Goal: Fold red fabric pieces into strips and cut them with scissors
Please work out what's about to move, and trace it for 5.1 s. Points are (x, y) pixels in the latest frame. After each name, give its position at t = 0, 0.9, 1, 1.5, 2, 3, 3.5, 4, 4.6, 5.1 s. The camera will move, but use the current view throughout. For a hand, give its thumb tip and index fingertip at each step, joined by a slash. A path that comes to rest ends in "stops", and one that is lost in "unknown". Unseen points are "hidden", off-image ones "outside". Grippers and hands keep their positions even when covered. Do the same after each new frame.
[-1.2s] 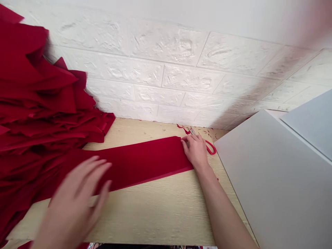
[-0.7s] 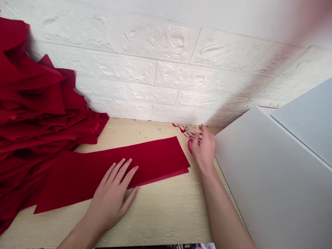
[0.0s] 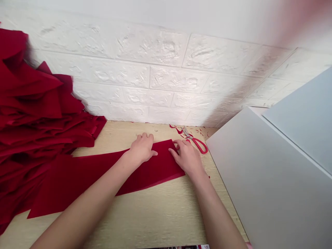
long red fabric strip: (113, 174) (110, 180) (111, 179) (115, 175) (116, 174) (115, 172) (115, 173) (113, 176) (118, 175) (120, 178)
left hand: (156, 152)/(152, 141) (162, 137)/(159, 131) (163, 137)/(162, 135) (158, 128)/(154, 134) (153, 125)/(152, 131) (152, 124)/(150, 130) (152, 125)/(148, 132) (164, 133)/(156, 142) (115, 164)/(109, 164) unknown
right hand: (172, 147)/(174, 143) (166, 145)/(166, 147) (166, 145)/(166, 147) (171, 138)/(172, 141) (172, 138)/(172, 143) (173, 137)/(176, 149) (172, 138)/(177, 149) (165, 136)/(169, 140) (184, 134)/(183, 143) (179, 139)/(181, 144)

